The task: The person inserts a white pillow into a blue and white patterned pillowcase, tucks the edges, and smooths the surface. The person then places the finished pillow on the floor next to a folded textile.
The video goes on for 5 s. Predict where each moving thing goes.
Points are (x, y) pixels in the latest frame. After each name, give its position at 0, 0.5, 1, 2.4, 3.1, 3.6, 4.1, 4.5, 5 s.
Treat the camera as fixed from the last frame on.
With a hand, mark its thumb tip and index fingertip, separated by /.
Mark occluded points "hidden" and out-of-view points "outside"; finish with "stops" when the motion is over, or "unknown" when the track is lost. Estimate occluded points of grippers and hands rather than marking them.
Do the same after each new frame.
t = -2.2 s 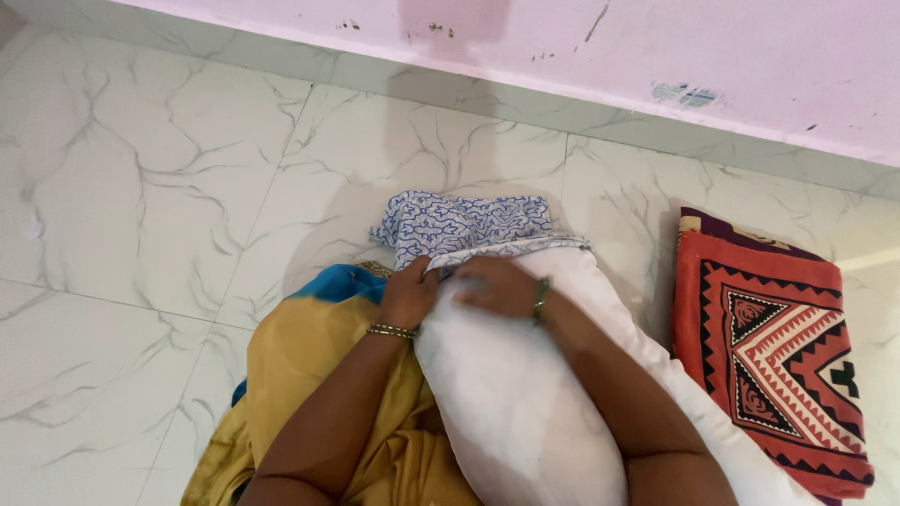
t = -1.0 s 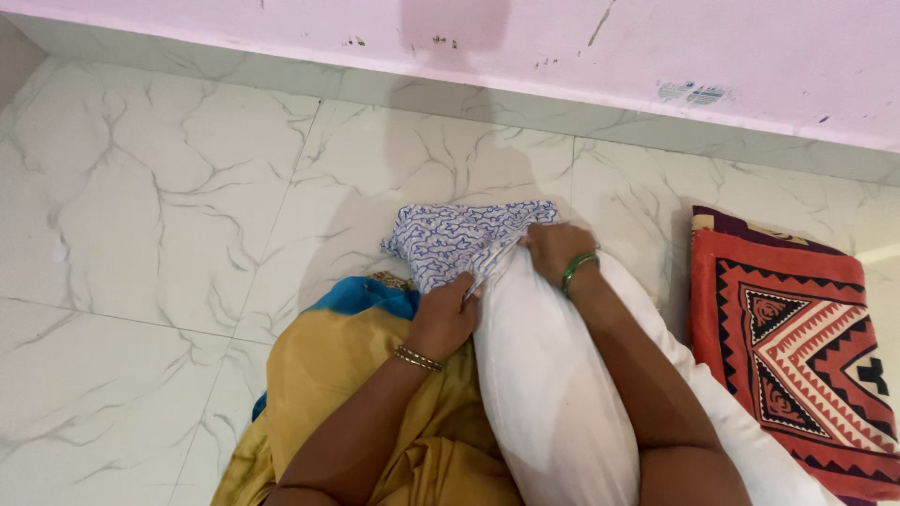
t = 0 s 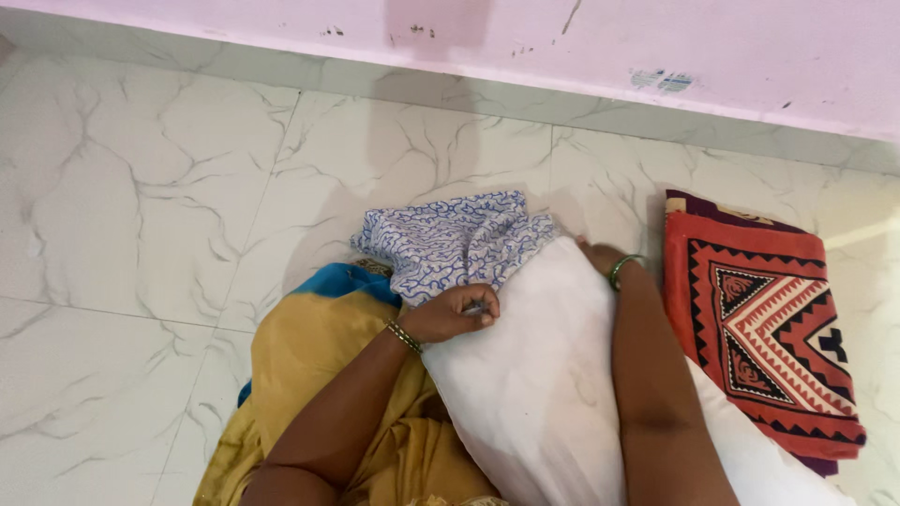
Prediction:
white pillow: (555, 372) (541, 370) (534, 370) (544, 379) (580, 380) (581, 371) (598, 371) (599, 367) (585, 373)
blue and white patterned pillowcase: (453, 246) (429, 248) (434, 246) (486, 257) (502, 248) (503, 242) (519, 240) (492, 249) (497, 248)
left hand: (493, 322)/(495, 316) (527, 250)/(501, 210) (567, 235)/(564, 225) (414, 333)/(412, 306) (455, 311)/(455, 289) (465, 307)/(460, 294) (479, 296)/(472, 295) (500, 338)/(498, 330) (489, 337)/(488, 321)
right hand: (571, 244)/(578, 255) (541, 230)/(534, 242) (533, 244)/(529, 233) (611, 279)/(600, 271) (482, 329)/(513, 289) (483, 313)/(487, 270) (535, 269)/(541, 226) (527, 264)/(530, 227) (629, 242)/(640, 249)

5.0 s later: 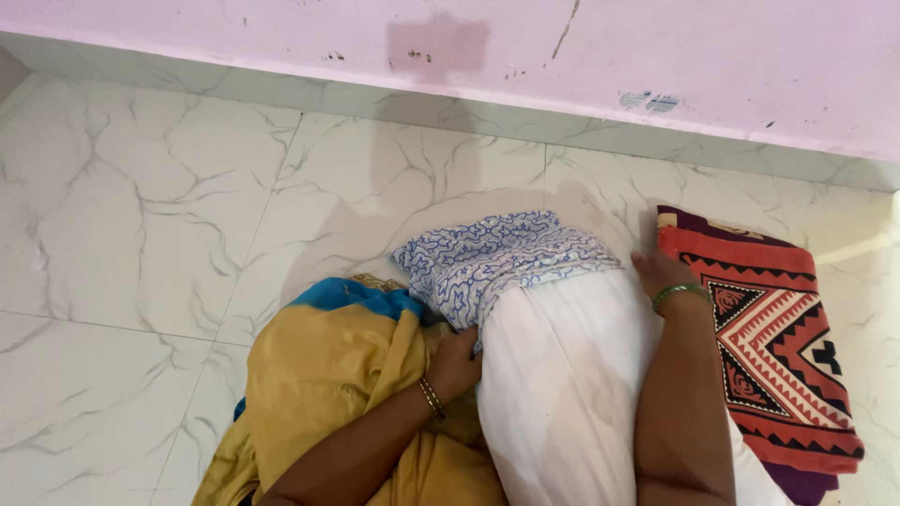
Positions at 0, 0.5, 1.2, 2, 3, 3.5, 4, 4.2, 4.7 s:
white pillow: (584, 387) (578, 383) (542, 365) (540, 368) (559, 376) (565, 371) (591, 377) (603, 375) (600, 377)
blue and white patterned pillowcase: (496, 260) (511, 254) (456, 231) (466, 256) (471, 253) (465, 254) (522, 232) (526, 234) (525, 249)
left hand: (487, 349)/(487, 333) (493, 358)/(489, 350) (476, 241)/(472, 202) (569, 298)/(566, 289) (409, 333)/(402, 322) (429, 325)/(426, 314) (473, 292)/(472, 282) (494, 294)/(495, 286) (539, 342)/(528, 344)
right hand: (628, 254)/(639, 262) (603, 287)/(612, 260) (500, 259)/(516, 231) (509, 268)/(509, 263) (441, 361)/(450, 302) (428, 321)/(427, 299) (513, 273)/(521, 268) (530, 267)/(539, 260) (537, 245)/(544, 228)

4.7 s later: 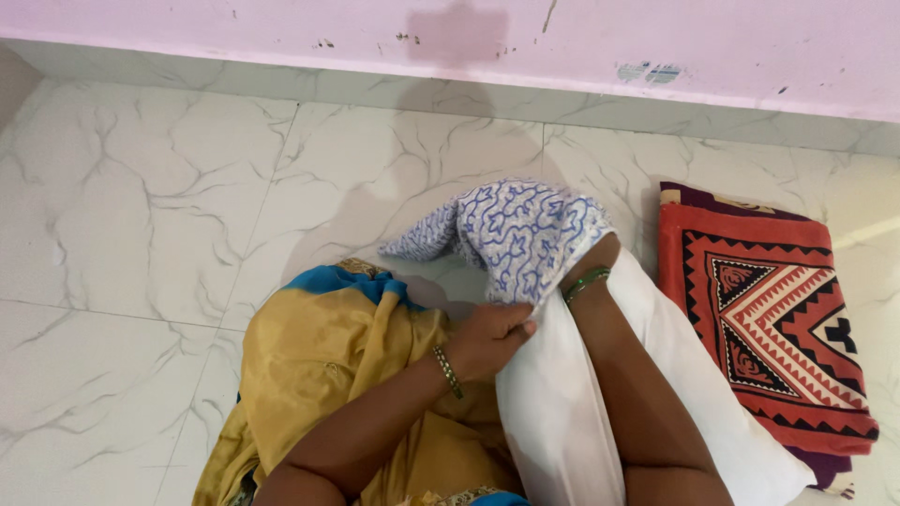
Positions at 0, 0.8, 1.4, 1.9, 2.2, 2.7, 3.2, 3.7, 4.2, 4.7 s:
white pillow: (598, 365) (569, 376) (545, 366) (552, 376) (549, 375) (561, 372) (567, 372) (584, 367) (596, 370) (582, 379)
blue and white patterned pillowcase: (516, 236) (487, 249) (459, 243) (481, 267) (477, 256) (489, 248) (482, 237) (525, 234) (532, 240) (502, 249)
left hand: (531, 328)/(521, 331) (447, 336)/(438, 317) (529, 275)/(536, 251) (568, 352)/(569, 346) (486, 326)/(499, 296) (417, 312)/(419, 289) (465, 287)/(475, 270) (474, 303)/(481, 280) (521, 337)/(519, 327) (476, 330)/(467, 326)
right hand: (533, 233)/(540, 216) (580, 242)/(597, 257) (543, 289)/(551, 256) (539, 270)/(543, 256) (573, 268)/(577, 267) (482, 316)/(493, 318) (462, 305)/(471, 278) (525, 259)/(535, 238) (547, 237)/(554, 218) (560, 286)/(549, 280)

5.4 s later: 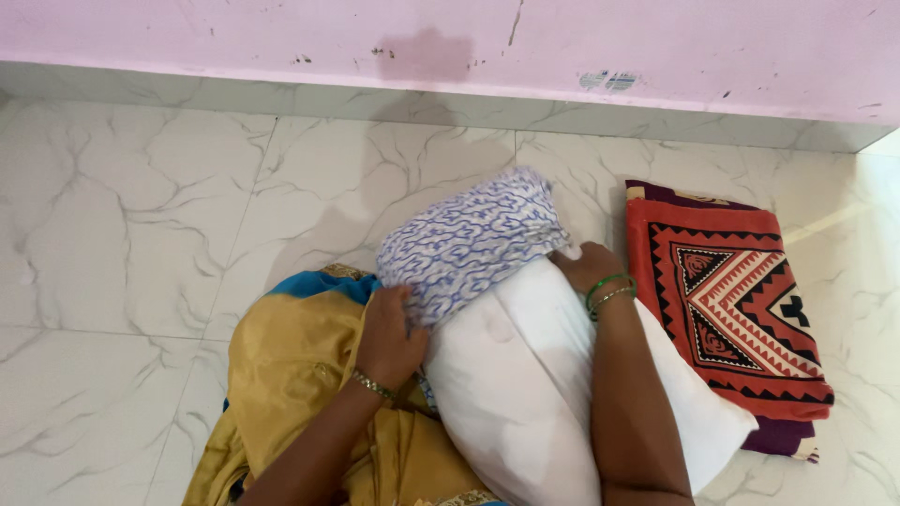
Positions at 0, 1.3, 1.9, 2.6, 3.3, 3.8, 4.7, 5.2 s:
white pillow: (534, 358) (525, 371) (527, 369) (534, 349) (547, 341) (537, 344) (493, 352) (484, 356)
blue and white patterned pillowcase: (471, 245) (438, 267) (443, 255) (431, 245) (489, 235) (486, 232) (445, 220) (416, 225)
left hand: (426, 325)/(414, 293) (547, 319)/(562, 293) (411, 327)/(406, 299) (422, 309)/(424, 296) (450, 310)/(443, 280) (431, 298)/(429, 286) (422, 299)/(407, 261) (460, 298)/(463, 274)
right hand: (547, 254)/(582, 250) (510, 259)/(514, 253) (522, 288)/(532, 275) (414, 326)/(417, 296) (457, 270)/(460, 259) (566, 245)/(574, 250) (465, 309)/(483, 274) (456, 332)/(464, 312)

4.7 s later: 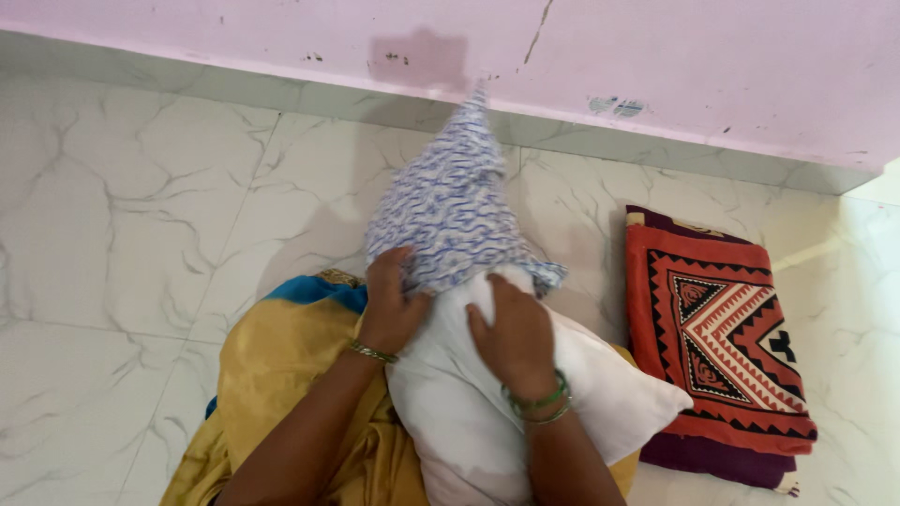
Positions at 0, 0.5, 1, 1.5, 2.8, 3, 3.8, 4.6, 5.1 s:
white pillow: (492, 351) (484, 355) (489, 343) (466, 342) (448, 352) (415, 348) (427, 365) (429, 362) (457, 373)
blue and white patterned pillowcase: (450, 218) (423, 220) (421, 220) (407, 210) (379, 209) (386, 198) (376, 220) (367, 247) (448, 259)
left hand: (421, 295)/(409, 256) (463, 296)/(467, 272) (455, 303)/(462, 281) (428, 283)/(435, 260) (407, 279)/(417, 260) (395, 257)/(408, 231) (426, 313)/(432, 298) (375, 302)/(372, 285) (400, 350)/(402, 319)
right hand: (469, 307)/(489, 274) (456, 330)/(466, 310) (508, 322)/(524, 281) (507, 368)/(531, 346) (456, 327)/(451, 276) (410, 361)/(420, 292) (475, 312)/(471, 286) (484, 335)/(485, 329) (577, 298)/(569, 285)

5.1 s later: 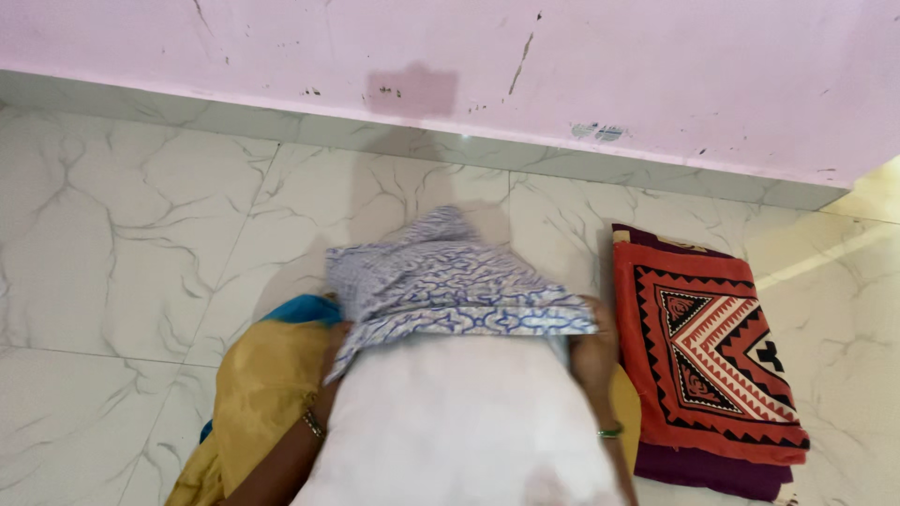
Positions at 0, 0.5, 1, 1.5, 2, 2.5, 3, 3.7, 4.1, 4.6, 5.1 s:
white pillow: (457, 394) (471, 402) (475, 438) (480, 435) (482, 444) (503, 426) (429, 353) (407, 346) (406, 346) (407, 364) (413, 351)
blue and white patterned pillowcase: (443, 281) (487, 279) (477, 315) (473, 308) (480, 323) (490, 312) (440, 230) (434, 236) (442, 237) (444, 250) (436, 243)
left hand: (399, 373)/(400, 342) (452, 336)/(464, 308) (439, 402)/(447, 383) (442, 398)/(443, 379) (442, 420)/(439, 391) (438, 399)/(422, 362) (431, 355)/(439, 338) (374, 289)/(364, 262) (382, 284)/(368, 263) (357, 296)/(347, 291) (344, 291)/(334, 291)
right hand: (572, 314)/(564, 301) (566, 362)/(561, 337) (565, 417)/(566, 391) (571, 385)/(568, 373) (579, 418)/(576, 395) (570, 328)/(570, 312) (394, 294)/(395, 288) (425, 279)/(423, 263) (443, 278)/(445, 265) (432, 308)/(433, 291) (501, 300)/(503, 294)

